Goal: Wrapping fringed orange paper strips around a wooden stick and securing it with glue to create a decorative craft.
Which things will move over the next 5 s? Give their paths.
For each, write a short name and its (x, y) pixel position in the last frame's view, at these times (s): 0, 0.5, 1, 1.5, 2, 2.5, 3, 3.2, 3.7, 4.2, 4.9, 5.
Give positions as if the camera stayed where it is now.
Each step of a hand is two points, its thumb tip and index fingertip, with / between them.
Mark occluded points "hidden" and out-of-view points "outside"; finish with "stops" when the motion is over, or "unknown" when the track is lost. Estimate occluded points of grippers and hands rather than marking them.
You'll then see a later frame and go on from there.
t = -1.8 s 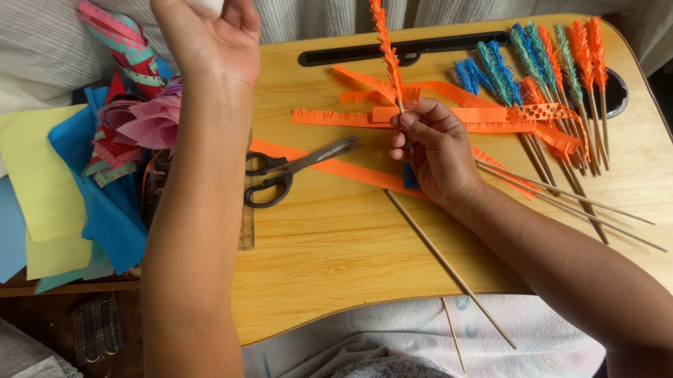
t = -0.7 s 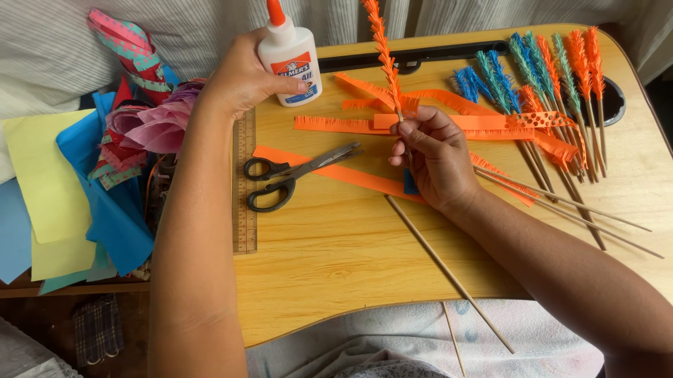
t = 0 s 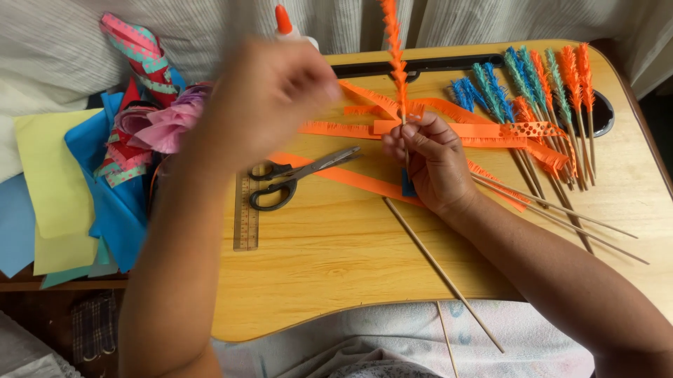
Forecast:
wooden stick wrapped in orange fringed paper: (402, 94) (406, 98) (404, 105) (432, 123) (443, 131) (404, 110) (399, 105) (398, 108) (399, 109) (405, 108) stops
left hand: (335, 93)/(329, 97) (414, 176)/(419, 176) (404, 165)/(407, 182) (412, 197)/(415, 213) (415, 209)/(417, 223) (393, 173)/(398, 192) (390, 171)/(389, 186) (389, 173)/(387, 189) (391, 175)/(390, 190) (385, 176)/(383, 187) stops
right hand: (405, 131)/(410, 123) (407, 139)/(404, 127) (420, 138)/(409, 127) (431, 149)/(394, 112) (429, 161)/(427, 152) (409, 162)/(407, 125) (406, 151)/(401, 124) (408, 145)/(399, 129) (410, 144)/(398, 140) (412, 145)/(402, 134) stops

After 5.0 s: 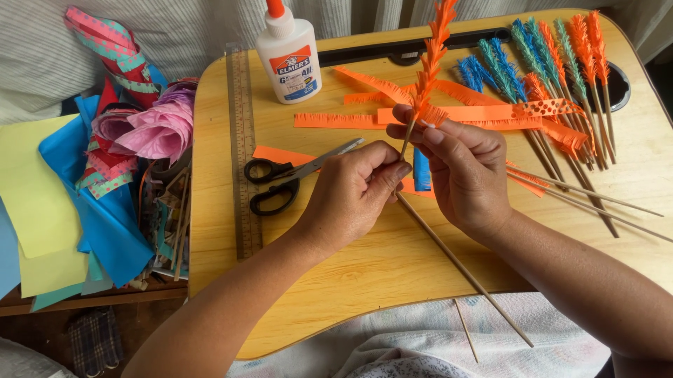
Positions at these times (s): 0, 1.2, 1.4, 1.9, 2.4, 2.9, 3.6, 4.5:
left hand: (407, 167)/(398, 179) (414, 172)/(395, 187) (417, 173)/(395, 188) (416, 174)/(391, 188) (417, 173)/(405, 184) (406, 172)/(399, 180) (406, 175)/(409, 188) (412, 176)/(404, 187)
right hand: (430, 137)/(421, 119) (423, 142)/(414, 125) (422, 141)/(411, 122) (417, 145)/(402, 121) (417, 141)/(403, 118) (401, 152)/(400, 119) (404, 143)/(395, 113) (407, 141)/(397, 110)

